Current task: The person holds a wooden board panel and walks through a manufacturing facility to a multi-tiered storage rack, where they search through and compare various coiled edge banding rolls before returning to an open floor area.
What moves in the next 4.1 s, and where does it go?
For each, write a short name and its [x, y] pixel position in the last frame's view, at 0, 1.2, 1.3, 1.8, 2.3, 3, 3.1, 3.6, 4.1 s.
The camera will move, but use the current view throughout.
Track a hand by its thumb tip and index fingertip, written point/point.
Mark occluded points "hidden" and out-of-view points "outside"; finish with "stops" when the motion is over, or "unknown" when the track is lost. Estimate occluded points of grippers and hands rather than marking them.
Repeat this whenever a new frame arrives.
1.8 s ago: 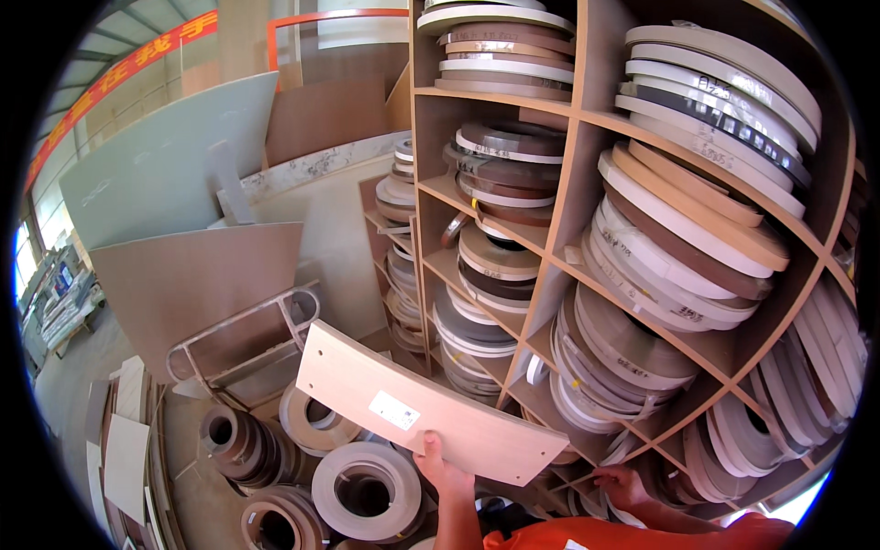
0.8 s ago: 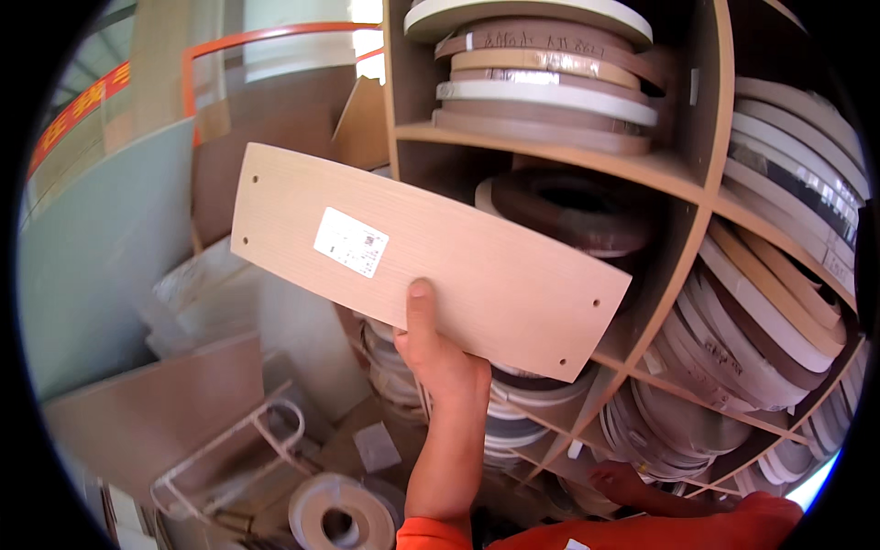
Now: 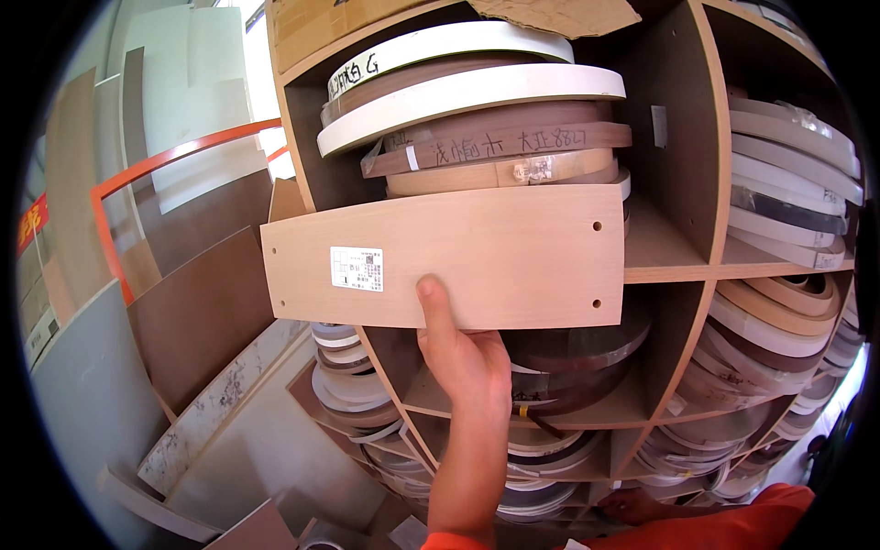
light wooden board panel with white label: [443, 258] [475, 544] outside outside outside outside outside outside outside
beige wood-tone edge banding roll: [539, 420] [539, 420] [539, 420] [539, 420] [539, 420] [535, 437] [535, 430] [538, 533] [552, 528]
left hand: [423, 284]/[433, 262] outside/[478, 540] outside outside outside outside outside outside outside
right hand: [606, 512]/[601, 506] [658, 520]/[650, 517] [671, 523]/[664, 521] [684, 523]/[675, 523] [566, 452]/[560, 424] [547, 457]/[546, 428] [536, 454]/[538, 431] [603, 546]/[568, 515] [622, 548]/[582, 508]

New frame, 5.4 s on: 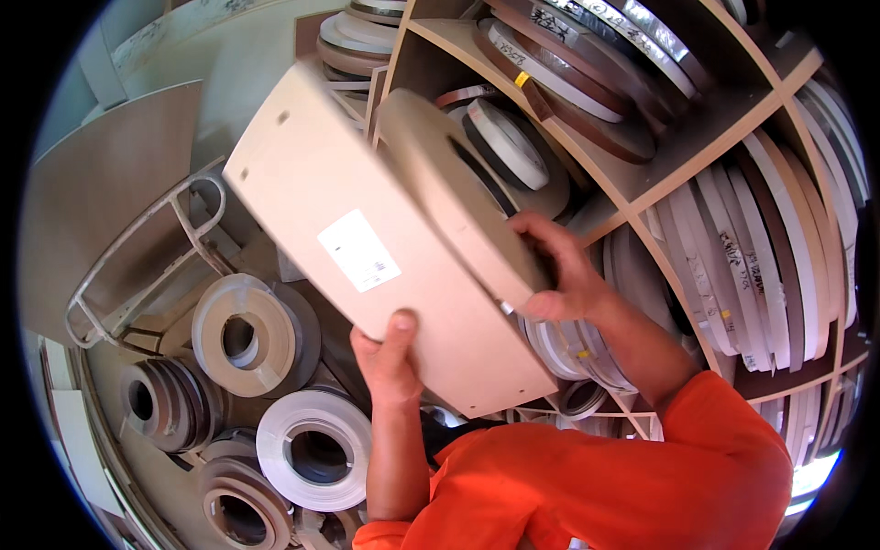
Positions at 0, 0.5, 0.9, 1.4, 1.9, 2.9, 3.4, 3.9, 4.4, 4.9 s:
light wooden board panel with white label: [382, 258] [325, 320] [333, 320] [285, 396] [275, 474] [321, 400] [355, 391] [358, 385] [361, 380] [368, 375]
beige wood-tone edge banding roll: [462, 198] [441, 202] [514, 149] [544, 212] [596, 260] [455, 364] [420, 357] [410, 358] [415, 357] [423, 355]
left hand: [402, 315]/[393, 284] [341, 347]/[333, 329] [346, 354]/[337, 333] [307, 423]/[326, 385] [306, 475]/[333, 452] [322, 439]/[318, 399] [372, 443]/[365, 408] unknown
right hand: [529, 307]/[504, 243] [481, 284]/[477, 227] [666, 195]/[563, 164] [734, 262]/[677, 314] [758, 327]/[712, 384] [516, 429]/[456, 326] [482, 428]/[439, 332] [458, 415]/[421, 335] [452, 397]/[421, 331] [454, 391]/[428, 329]

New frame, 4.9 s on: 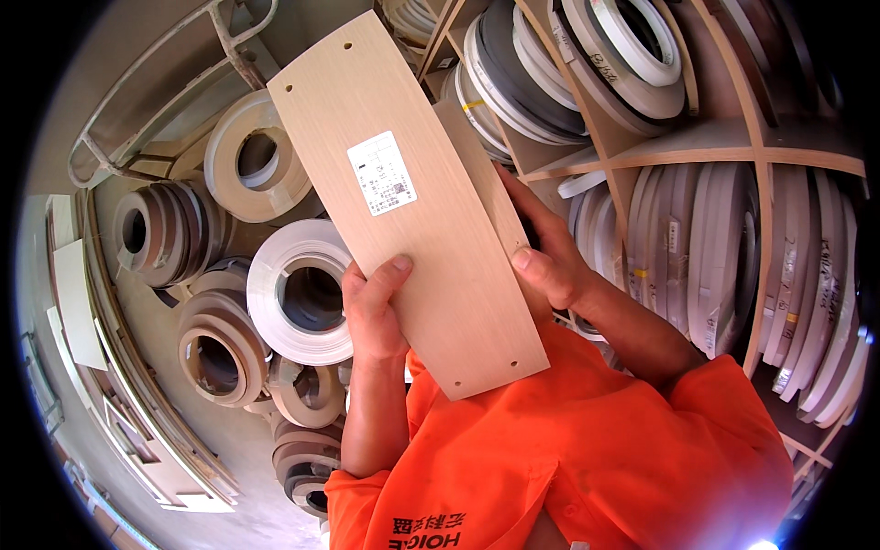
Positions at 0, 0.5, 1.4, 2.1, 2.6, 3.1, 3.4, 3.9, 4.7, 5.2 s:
light wooden board panel with white label: [410, 206] [403, 216] [343, 283] [342, 285] [343, 287] [347, 277] [349, 278] [341, 275] [337, 267] [333, 263]
beige wood-tone edge banding roll: [490, 199] [479, 208] [467, 245] [473, 242] [474, 244] [480, 235] [486, 250] [482, 253] [471, 256] [465, 214]
left hand: [398, 263]/[408, 229] [385, 268]/[395, 234] [335, 307]/[338, 285] [330, 309]/[338, 290] [332, 310]/[340, 291] [336, 307]/[343, 282] [341, 297]/[343, 290] [344, 297]/[343, 293] [340, 289]/[342, 286] [335, 288]/[333, 279]
right hand: [519, 257]/[502, 171] [505, 261]/[492, 181] [486, 298]/[475, 233] [488, 303]/[477, 236] [488, 305]/[476, 239] [493, 291]/[482, 232] [497, 278]/[485, 236] [491, 255]/[485, 254] [499, 257]/[485, 270] [510, 273]/[484, 248]

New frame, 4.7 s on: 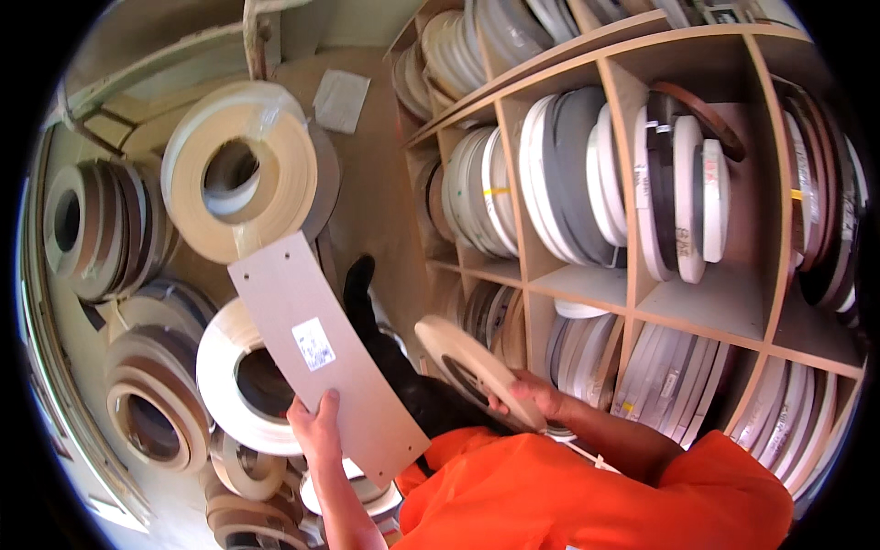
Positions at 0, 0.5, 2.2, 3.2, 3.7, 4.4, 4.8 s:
light wooden board panel with white label: [325, 357] [329, 362] [599, 188] [701, 471] [680, 479] [545, 485] [513, 465]
beige wood-tone edge banding roll: [478, 371] [510, 353] [604, 446] [514, 473] [497, 453] [447, 455] [417, 472]
left hand: [330, 389]/[327, 380] [332, 397]/[325, 378] [478, 342]/[462, 292] [707, 485]/[697, 470] [667, 495]/[674, 477] [582, 474]/[590, 467] [556, 456]/[573, 452]
right hand: [513, 383]/[487, 385] [558, 429]/[517, 385] [647, 509]/[633, 454] [552, 507]/[541, 470] [543, 488]/[526, 456] [484, 496]/[468, 475] [447, 529]/[434, 495]

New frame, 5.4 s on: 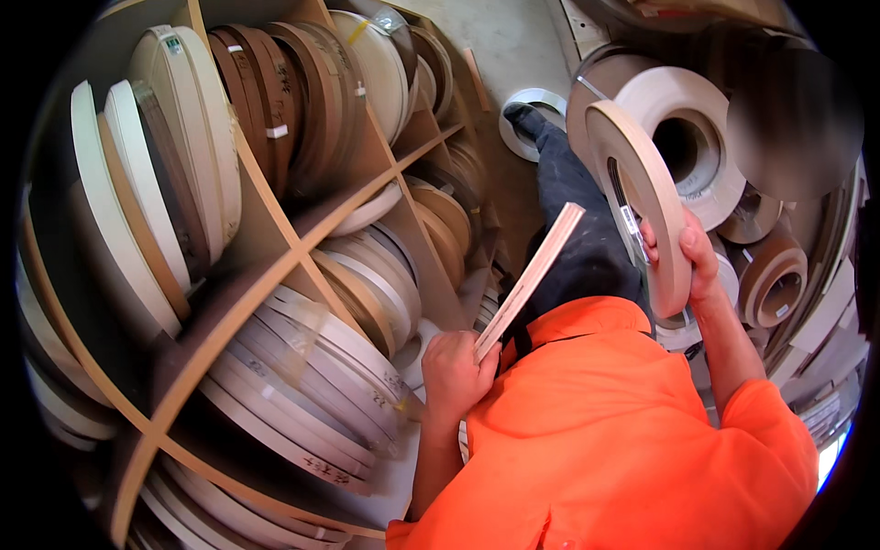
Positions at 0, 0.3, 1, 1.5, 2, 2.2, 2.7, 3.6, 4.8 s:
light wooden board panel with white label: [529, 280] [539, 297] [509, 290] [511, 281] [510, 254] [500, 243] [519, 234] [545, 250] [560, 322]
beige wood-tone edge banding roll: [638, 203] [680, 257] [694, 190] [670, 197] [670, 197] hidden hidden hidden hidden
left hand: [496, 347]/[477, 350] [516, 357]/[497, 361] [508, 317]/[501, 314] [513, 305]/[508, 303] [516, 289]/[512, 289] [513, 287]/[508, 286] [530, 341]/[521, 332] [533, 342]/[521, 325] [545, 362]/[530, 346]
right hand: [692, 237]/[643, 196] [729, 341]/[695, 280] [645, 227]/[674, 181] [627, 242]/[641, 221] [522, 236]/[519, 243] [511, 223]/[511, 233] [530, 206]/[521, 212] [556, 216]/[542, 221] [561, 290]/[547, 302]

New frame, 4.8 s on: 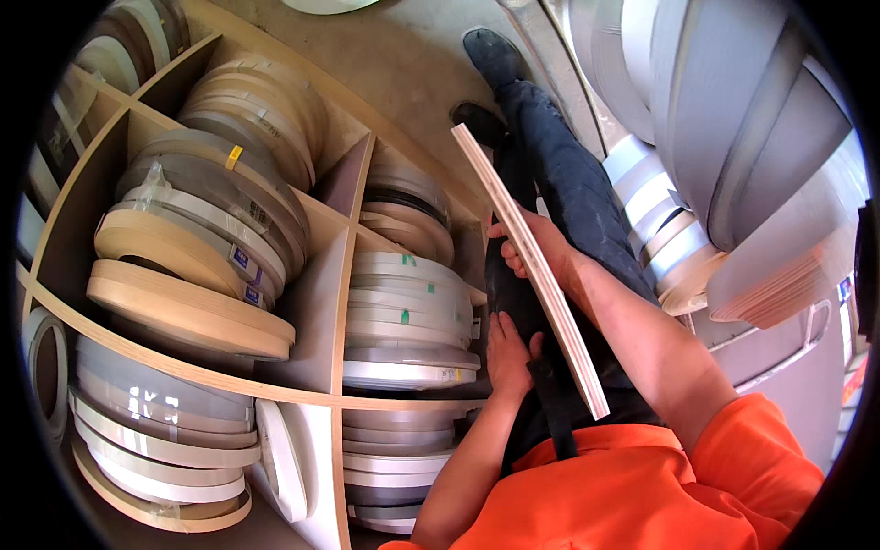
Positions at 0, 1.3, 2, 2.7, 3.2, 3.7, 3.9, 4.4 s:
light wooden board panel with white label: [536, 267] [530, 273] [509, 286] [426, 304] [821, 309] [831, 210] [836, 224] hidden
left hand: [537, 333]/[500, 311] [553, 357]/[528, 331] [551, 392]/[544, 370] [552, 405]/[541, 382] [497, 434]/[481, 421] [490, 449]/[481, 447] [492, 440]/[483, 438] [519, 450]/[499, 438]
right hand: [512, 200]/[493, 235] [509, 205]/[490, 230] [496, 221]/[477, 221] [443, 294]/[440, 213] unknown

